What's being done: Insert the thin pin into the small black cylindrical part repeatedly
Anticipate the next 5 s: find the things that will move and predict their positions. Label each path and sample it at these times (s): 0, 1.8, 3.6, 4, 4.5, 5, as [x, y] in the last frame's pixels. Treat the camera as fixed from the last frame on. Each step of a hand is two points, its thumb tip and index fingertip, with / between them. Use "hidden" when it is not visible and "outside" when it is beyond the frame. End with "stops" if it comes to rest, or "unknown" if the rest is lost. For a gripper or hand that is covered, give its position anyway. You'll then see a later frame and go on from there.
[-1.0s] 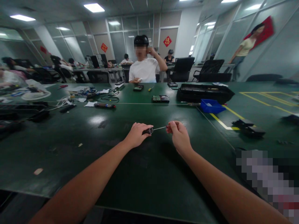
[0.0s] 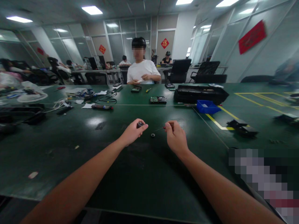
small black cylindrical part: [140, 125] [46, 131] hidden [29, 139] [34, 137] [45, 135]
left hand: [147, 125]/[145, 125] [46, 125]/[50, 125] unknown

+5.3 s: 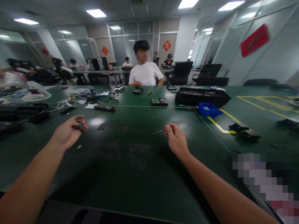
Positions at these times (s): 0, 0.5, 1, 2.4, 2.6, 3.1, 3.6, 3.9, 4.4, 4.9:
small black cylindrical part: [80, 126] [145, 128] [146, 136] stops
thin metal pin tool with red handle: [163, 131] [163, 131] [160, 131] [158, 133] [157, 132] [158, 132] stops
small round metal end cap: hidden [145, 128] [147, 136] [148, 133] stops
left hand: [80, 124]/[82, 117] [145, 128]/[149, 123] [146, 140]/[150, 133] [148, 136]/[151, 129] stops
right hand: [167, 125]/[165, 128] [167, 125]/[165, 128] [164, 128]/[162, 128] [160, 129]/[166, 139] [159, 130]/[163, 136] [161, 129]/[160, 130] [165, 128]/[164, 126] [165, 125]/[162, 131] [166, 128]/[161, 127] [163, 129]/[161, 126]

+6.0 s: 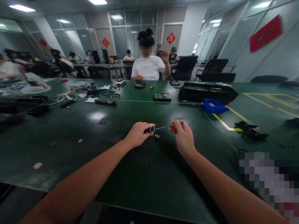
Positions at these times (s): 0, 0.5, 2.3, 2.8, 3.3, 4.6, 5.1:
small black cylindrical part: [149, 130] [149, 126] hidden hidden [30, 123] [150, 131] [147, 129]
small round metal end cap: [157, 136] [157, 136] hidden hidden hidden [152, 131] [150, 128]
right hand: [175, 120]/[172, 123] [178, 119]/[174, 122] [176, 120]/[172, 123] [175, 120]/[172, 123] [176, 120]/[171, 123] [167, 121]/[169, 130] [171, 121]/[168, 125]

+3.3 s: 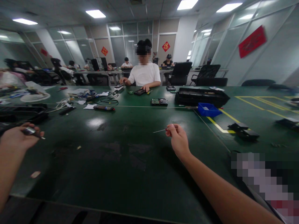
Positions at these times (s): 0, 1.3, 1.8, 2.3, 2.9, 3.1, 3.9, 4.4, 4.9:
small black cylindrical part: [30, 131] [147, 136] [144, 134] stops
thin metal pin tool with red handle: [164, 130] [162, 137] [160, 132] stops
left hand: [30, 127]/[33, 125] [147, 138]/[154, 133] [147, 137]/[149, 129] stops
right hand: [171, 125]/[167, 127] [163, 126]/[165, 135] [166, 126]/[164, 129] [164, 127]/[163, 128] [164, 126]/[162, 128] [165, 125]/[163, 128] [166, 124]/[163, 130] [165, 125]/[163, 129] [165, 126]/[162, 127]

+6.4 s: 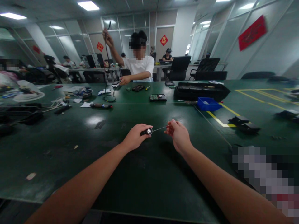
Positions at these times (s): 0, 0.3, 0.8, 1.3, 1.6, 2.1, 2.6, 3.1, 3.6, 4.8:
small black cylindrical part: [146, 132] [146, 132] [147, 134] [148, 134] [147, 134] [147, 134] [147, 135] [147, 134] [147, 135] [152, 139]
small round metal end cap: [149, 131] [149, 131] [151, 133] [151, 134] [151, 134] [151, 134] [151, 135] [150, 134] [150, 135] [158, 139]
left hand: [150, 135]/[153, 126] [150, 135]/[153, 127] [150, 137]/[154, 129] [150, 138]/[154, 130] [151, 138]/[154, 130] [150, 138]/[153, 129] [150, 139]/[154, 130] [150, 138]/[153, 129] [150, 139]/[154, 131] [156, 139]/[159, 135]
right hand: [172, 119]/[168, 123] [169, 120]/[166, 123] [163, 124]/[162, 126] [164, 124]/[164, 127] [165, 123]/[165, 126] [163, 124]/[162, 127] [163, 124]/[162, 127] [163, 124]/[163, 126] [161, 125]/[160, 128] [165, 121]/[163, 122]

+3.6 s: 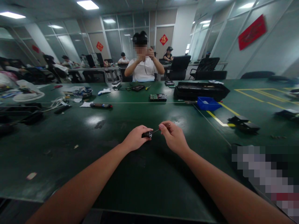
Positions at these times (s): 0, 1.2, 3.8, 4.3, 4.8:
small black cylindrical part: [147, 134] [152, 139] hidden hidden [29, 132]
thin metal pin tool with red handle: [159, 129] [164, 133] [163, 129] stops
small round metal end cap: [150, 134] [158, 138] hidden hidden hidden
left hand: [150, 139]/[154, 130] [156, 139]/[160, 135] unknown
right hand: [161, 125]/[160, 128] [165, 121]/[163, 121] [164, 123]/[161, 124] stops

